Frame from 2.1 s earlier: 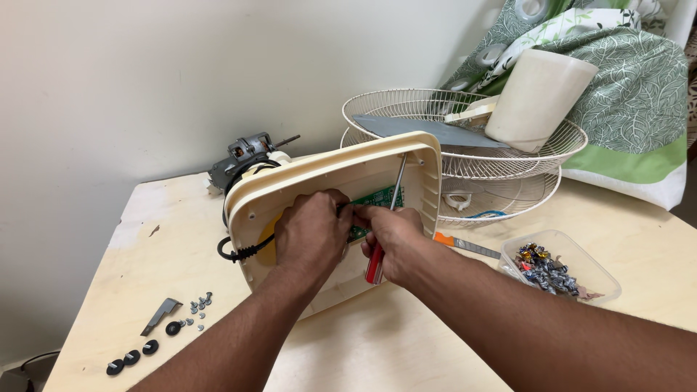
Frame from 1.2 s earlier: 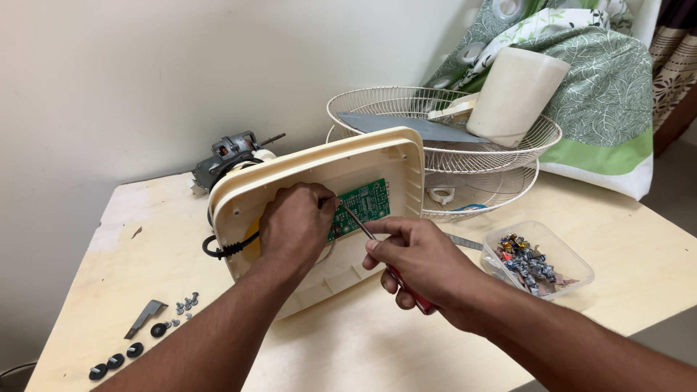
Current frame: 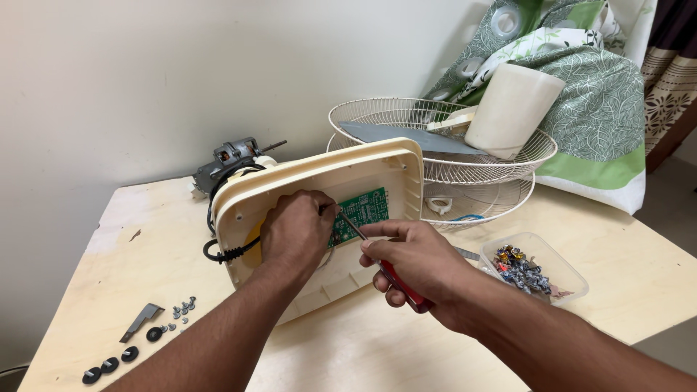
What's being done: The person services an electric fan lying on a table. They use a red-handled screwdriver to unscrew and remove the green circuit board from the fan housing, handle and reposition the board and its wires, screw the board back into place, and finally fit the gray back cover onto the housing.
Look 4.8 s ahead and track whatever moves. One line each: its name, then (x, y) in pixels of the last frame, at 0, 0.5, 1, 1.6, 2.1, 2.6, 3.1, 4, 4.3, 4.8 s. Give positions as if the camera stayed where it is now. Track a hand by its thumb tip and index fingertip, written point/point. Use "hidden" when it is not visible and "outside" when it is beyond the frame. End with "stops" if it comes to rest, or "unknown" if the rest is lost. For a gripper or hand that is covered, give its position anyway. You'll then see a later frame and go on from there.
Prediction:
red-handled screwdriver: (375, 250) (373, 245) (389, 242) (418, 233) (432, 231) (425, 222) (422, 230) (446, 294) (455, 278) (494, 235)
cream fan housing with motor: (321, 225) (321, 225) (321, 225) (357, 223) (384, 219) (388, 210) (389, 211) (388, 217) stops
small metal screw: (339, 210) (338, 206) hidden hidden hidden hidden hidden hidden hidden (447, 184)
left hand: (336, 209)/(335, 212) (335, 208)/(334, 211) (349, 202)/(344, 192) (308, 184)/(300, 169) (323, 173)/(324, 169) (329, 164)/(331, 157) (328, 166)/(330, 159) (326, 172)/(327, 165) stops
right hand: (363, 245)/(365, 234) (368, 241)/(369, 234) (372, 209)/(367, 229) (398, 207)/(402, 226) (421, 210)/(416, 221) (413, 203)/(414, 211) (407, 203)/(408, 218) (458, 258)/(440, 291) (471, 275)/(453, 275) (495, 249)/(488, 235)

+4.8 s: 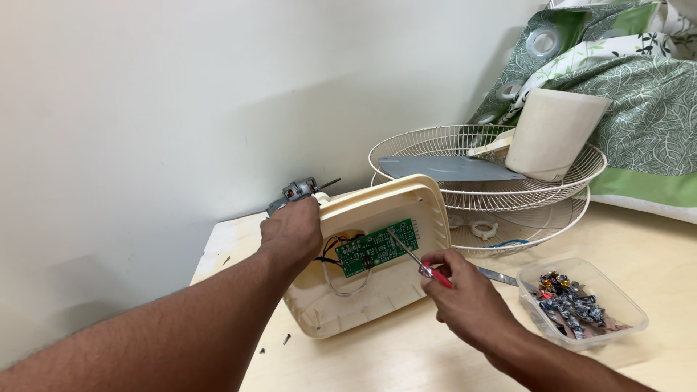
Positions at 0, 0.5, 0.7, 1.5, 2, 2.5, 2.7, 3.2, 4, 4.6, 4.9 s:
red-handled screwdriver: (425, 268) (438, 253) (429, 253) (415, 240) (387, 263) (382, 261) (382, 264) (377, 263) (378, 275) stops
small metal screw: (389, 231) (403, 225) (393, 224) (380, 206) (349, 226) (349, 224) (348, 228) (351, 231) (349, 243) stops
left hand: (306, 226)/(310, 220) (305, 231)/(310, 222) (301, 224)/(303, 210) (342, 229)/(343, 247) (338, 227)/(336, 242) (338, 226)/(335, 240) (339, 228)/(335, 240) (338, 229)/(335, 238) (340, 235)/(336, 245) stops
right hand: (419, 278)/(427, 267) (436, 266)/(435, 243) (431, 267)/(426, 244) (413, 253)/(414, 229) (382, 271)/(389, 256) (380, 271)/(384, 255) (378, 272)/(383, 256) (373, 267)/(378, 263) (370, 280)/(376, 272) stops

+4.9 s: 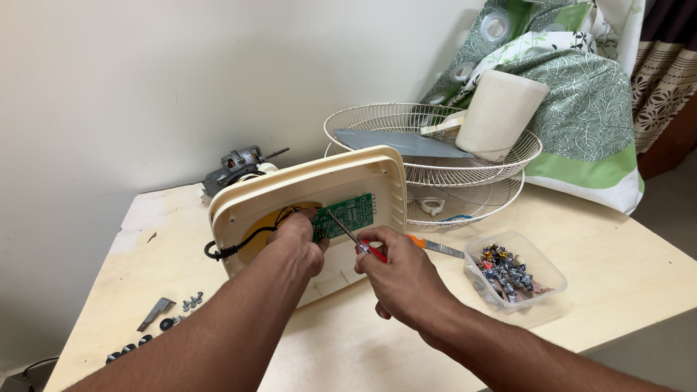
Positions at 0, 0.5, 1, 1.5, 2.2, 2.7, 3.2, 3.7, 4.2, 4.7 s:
red-handled screwdriver: (362, 246) (358, 251) (360, 247) (360, 241) (359, 246) (357, 244) (350, 301) (184, 354) (81, 362) (85, 352)
left hand: (310, 207)/(306, 216) (308, 208)/(304, 218) (308, 205)/(301, 219) (308, 204)/(301, 220) (308, 205)/(303, 221) (307, 205)/(305, 224) (280, 250)/(292, 255) (113, 333)/(127, 355) (42, 347)/(49, 346) (44, 332)/(53, 334)
right hand: (357, 254)/(360, 246) (362, 244)/(362, 258) (375, 234)/(362, 254) (373, 231)/(356, 250) (365, 239)/(355, 238) (358, 233)/(337, 243) (344, 297)/(336, 314) (169, 361)/(188, 370) (62, 367)/(84, 375) (62, 358)/(89, 362)

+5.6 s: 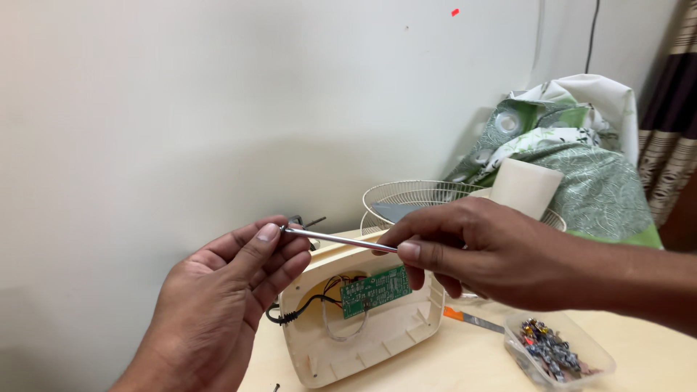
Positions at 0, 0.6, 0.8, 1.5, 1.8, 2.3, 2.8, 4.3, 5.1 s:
red-handled screwdriver: (401, 252) (426, 209) (373, 212) (306, 251) (342, 297) (342, 336) (341, 340) (337, 330) (342, 331)
small metal screw: (282, 229) (311, 197) (280, 212) (248, 253) (288, 279) (315, 299) stops
left hand: (263, 230)/(283, 231) (296, 197)/(311, 203) (265, 209)/(282, 217) (237, 257)/(248, 263) (279, 283)/(289, 282) (309, 297)/(317, 298) (314, 299)/(324, 303) (271, 299)/(266, 252) (276, 289)/(285, 264)
right hand: (395, 252)/(379, 255) (422, 198)/(418, 210) (369, 190)/(379, 208) (303, 247)/(307, 251) (344, 295)/(340, 296) (344, 342)/(343, 337) (343, 343)/(340, 345) (345, 322)/(336, 333) (355, 330)/(341, 342)

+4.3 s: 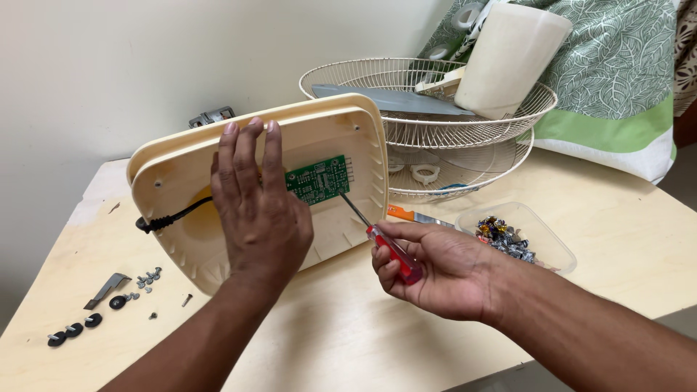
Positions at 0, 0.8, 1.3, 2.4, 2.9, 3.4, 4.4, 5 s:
red-handled screwdriver: (374, 232) (378, 233) (371, 234) (380, 229) (385, 221) stops
small metal screw: (341, 193) (342, 195) (340, 193) (346, 191) (354, 184) (357, 183) (354, 184) (351, 185)
left hand: (283, 197)/(269, 128) (287, 185)/(296, 150) (282, 194)/(291, 169) (290, 191)/(297, 168) (302, 180)/(308, 162) (307, 174)/(312, 158) (306, 181)/(310, 162) (302, 185)/(307, 160)
right hand: (383, 222)/(373, 236) (395, 232)/(378, 246) (385, 233)/(371, 247) (388, 225)/(385, 242) (387, 215)/(394, 232) (405, 206)/(391, 226) (391, 210)/(381, 220) (393, 201)/(363, 223)

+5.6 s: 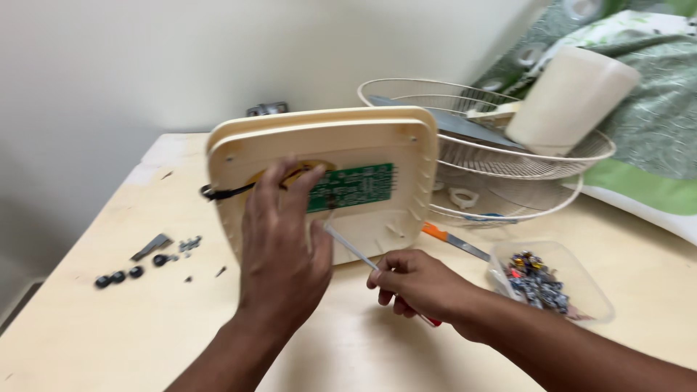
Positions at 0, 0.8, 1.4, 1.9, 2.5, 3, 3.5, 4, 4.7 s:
red-handled screwdriver: (382, 274) (363, 278) (363, 279) (357, 263) (408, 132) (446, 97) (429, 162) (425, 204) (410, 203)
small metal screw: hidden hidden hidden hidden (272, 107) (291, 75) (330, 121) (372, 176) (370, 176)
left hand: (315, 228)/(314, 178) (196, 247)/(188, 235) (198, 258)/(201, 246) (214, 215)/(208, 225) (248, 96)/(277, 111) (272, 57)/(295, 77) (317, 117)/(332, 128) (365, 174)/(375, 180) (365, 177)/(373, 183)
right hand: (371, 276)/(374, 290) (355, 296)/(379, 299) (355, 298)/(381, 302) (345, 273)/(345, 274) (408, 134)/(380, 132) (449, 112)/(432, 92) (444, 124)/(445, 166) (440, 203)/(438, 218) (423, 197)/(418, 212)

